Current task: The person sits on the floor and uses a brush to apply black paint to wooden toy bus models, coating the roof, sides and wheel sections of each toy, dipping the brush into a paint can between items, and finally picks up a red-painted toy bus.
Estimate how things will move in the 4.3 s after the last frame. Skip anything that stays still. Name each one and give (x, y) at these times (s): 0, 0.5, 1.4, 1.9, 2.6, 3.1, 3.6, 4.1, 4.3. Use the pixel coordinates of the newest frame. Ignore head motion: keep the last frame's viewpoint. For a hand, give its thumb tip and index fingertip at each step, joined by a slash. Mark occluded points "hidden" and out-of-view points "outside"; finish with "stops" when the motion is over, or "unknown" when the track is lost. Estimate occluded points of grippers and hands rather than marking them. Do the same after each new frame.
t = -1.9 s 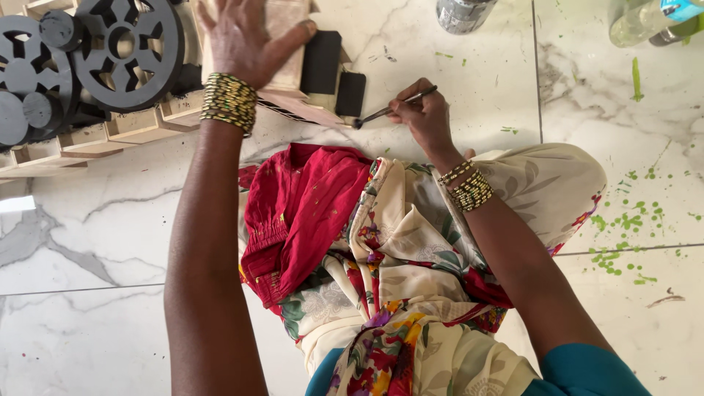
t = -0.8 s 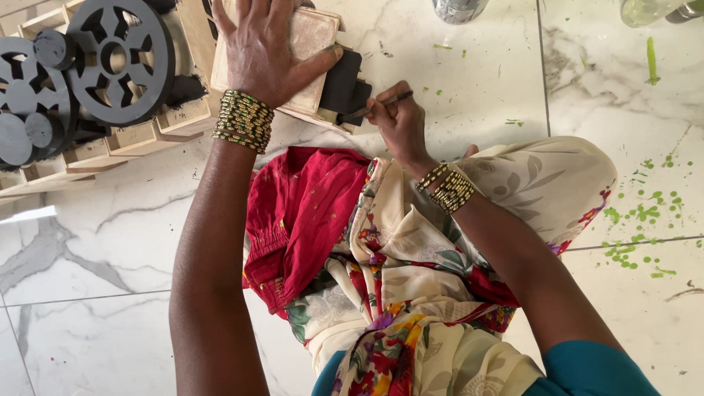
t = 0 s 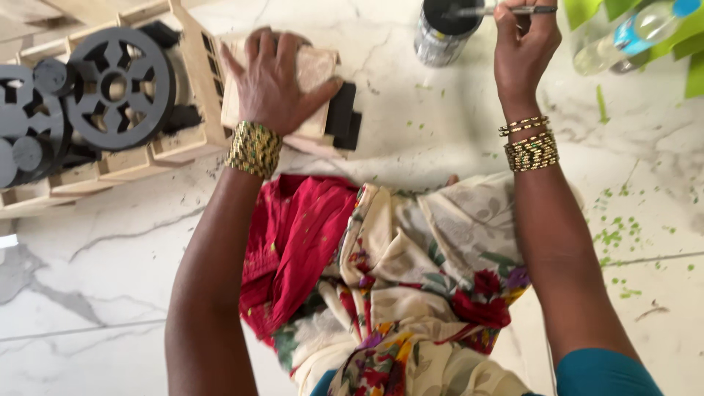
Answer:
thin paintbrush: (500, 11) (470, 6) (515, 17) (490, 61) (384, 106) (372, 126) (383, 102) (377, 117) (386, 105)
right hand: (506, 7)/(511, 10) outside/(473, 1) (520, 2)/(531, 3) (501, 50)/(509, 52) (377, 101)/(387, 104) (363, 120)/(375, 120) (374, 97)/(385, 100) (370, 108)/(380, 110) (377, 99)/(386, 103)

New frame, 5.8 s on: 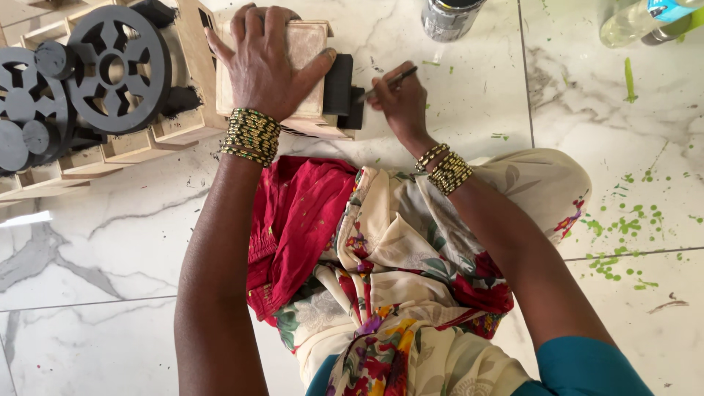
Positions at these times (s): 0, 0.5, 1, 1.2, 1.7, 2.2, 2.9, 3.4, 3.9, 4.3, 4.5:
thin paintbrush: (385, 85) (385, 80) (400, 80) (382, 106) (386, 74) (388, 92) (388, 80) (375, 91) (376, 100) (373, 95) (384, 99)
left hand: (329, 59)/(288, 20) (331, 56)/(285, 18) (331, 53)/(289, 18) (334, 53)/(288, 19) (334, 54)/(288, 10) (335, 53)/outside (337, 54)/outside (337, 53)/outside (338, 54)/(284, 2) (336, 53)/outside (336, 53)/outside
right hand: (375, 79)/(386, 82) (377, 68)/(388, 71) (394, 74)/(405, 79) (379, 91)/(389, 92) (379, 74)/(390, 77) (385, 84)/(395, 84) (382, 77)/(392, 80) (372, 87)/(376, 85) (375, 99)/(377, 97) (368, 95)/(371, 94) (387, 98)/(389, 96)

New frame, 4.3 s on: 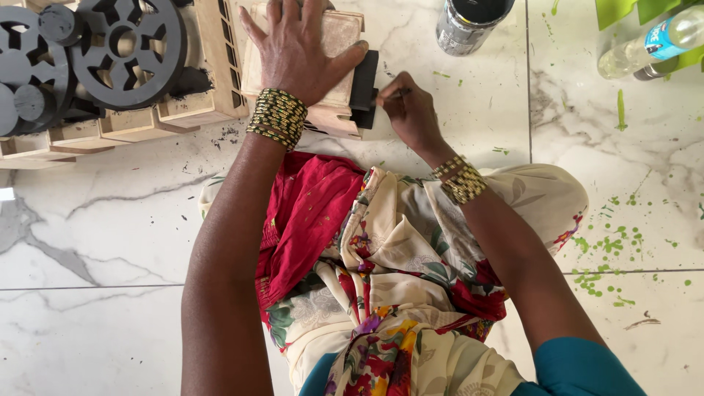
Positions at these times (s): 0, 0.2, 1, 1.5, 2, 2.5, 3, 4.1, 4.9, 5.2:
thin paintbrush: (389, 97) (400, 101) (424, 84) (412, 94) (395, 106) (402, 102) (396, 110) (402, 86) (394, 102) (422, 77)
right hand: (384, 97)/(388, 95) (403, 101)/(405, 99) (427, 81)/(431, 83) (409, 88)/(417, 88) (392, 101)/(399, 100) (397, 99)/(405, 98) (394, 100)/(405, 99) (392, 80)/(403, 81) (388, 97)/(394, 99) (418, 70)/(427, 72)

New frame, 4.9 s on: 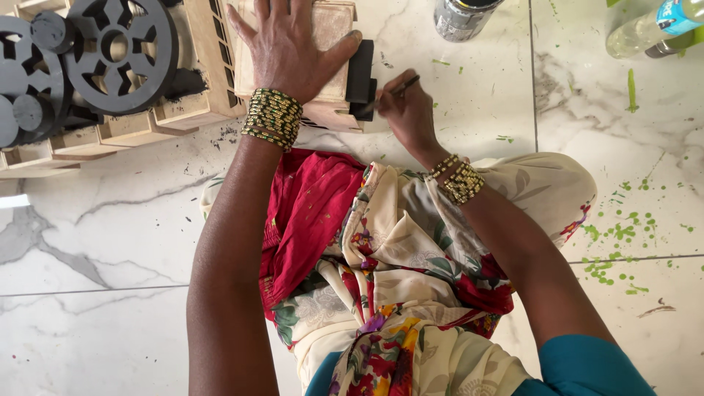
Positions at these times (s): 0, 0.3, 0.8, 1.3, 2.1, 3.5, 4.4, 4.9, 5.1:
thin paintbrush: (392, 93) (420, 66) (413, 73) (413, 70) (398, 73) (394, 96) (408, 93) (446, 32) (418, 21)
left hand: (356, 39)/outside (356, 39)/outside (356, 41)/outside (357, 40)/outside (358, 39)/outside (357, 39)/outside (354, 28)/outside (354, 27)/(314, 4) (355, 27)/(314, 2)
right hand: (385, 89)/(391, 91) (415, 59)/(424, 61) (412, 66)/(418, 66) (409, 65)/(417, 68) (397, 72)/(398, 74) (396, 96)/(398, 93) (404, 79)/(413, 80) (443, 20)/(457, 14) (404, 12)/(418, 12)

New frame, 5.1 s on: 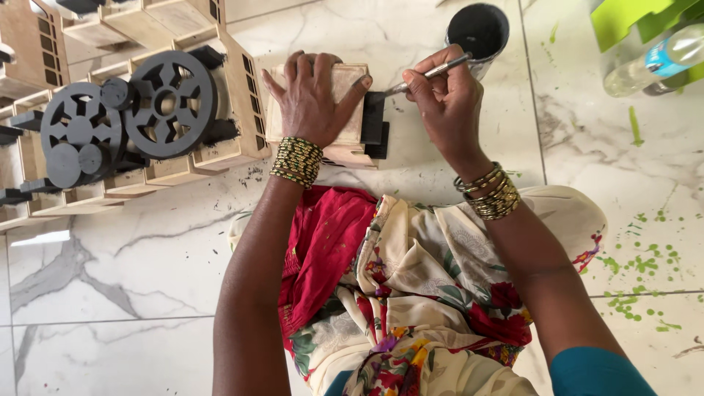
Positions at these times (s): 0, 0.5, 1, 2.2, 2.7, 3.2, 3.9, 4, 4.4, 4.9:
thin paintbrush: (420, 78) (421, 82) (411, 97) (433, 100) (421, 98) (424, 89) (446, 114) (444, 131) (457, 106) (448, 136)
wooden toy bus with black tabs: (326, 112) (330, 109) (330, 109) (327, 112) (327, 111) (328, 110) (343, 103) stops
left hand: (367, 83)/(332, 64) (365, 85)/(333, 64) (364, 86)/(332, 64) (367, 82)/(332, 65) (369, 82)/(333, 62) (369, 80)/(333, 63) (378, 79)/(347, 59) (371, 72)/(336, 59) (375, 77)/(342, 57) (377, 76)/(346, 56)
right hand: (408, 71)/(420, 71) (408, 76)/(420, 75) (396, 91)/(409, 90) (417, 93)/(427, 95) (415, 92)/(423, 95) (415, 81)/(424, 84) (443, 119)/(454, 120) (437, 133)/(447, 132) (453, 110)/(464, 111) (444, 136)/(453, 137)

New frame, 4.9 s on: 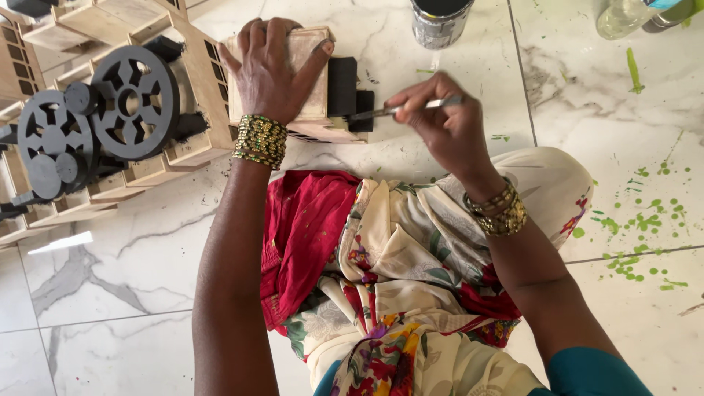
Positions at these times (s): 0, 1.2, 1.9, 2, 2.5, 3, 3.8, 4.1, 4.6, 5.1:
thin paintbrush: (405, 109) (388, 90) (420, 87) (414, 97) (407, 111) (382, 153) (413, 126) (421, 91) (418, 99) (450, 81)
wooden toy bus with black tabs: (298, 84) (297, 83) (296, 82) (296, 82) (297, 82) (295, 84) (296, 83) (283, 91) (269, 103) (281, 109)
left hand: (328, 49)/(293, 30) (337, 46)/(297, 28) (335, 49)/(297, 29) (334, 48)/(296, 26) (334, 47)/(297, 27) (333, 46)/(293, 19) (344, 58)/(286, 4) (318, 69)/(277, 30) (291, 83)/(246, 56) (296, 98)/(261, 68)
right hand: (401, 108)/(410, 109) (373, 91)/(381, 89) (414, 83)/(428, 81) (410, 93)/(424, 91) (399, 115)/(415, 114) (377, 156)/(386, 162) (410, 130)/(418, 138) (424, 92)/(442, 93) (422, 101)/(436, 101) (457, 77)/(476, 78)

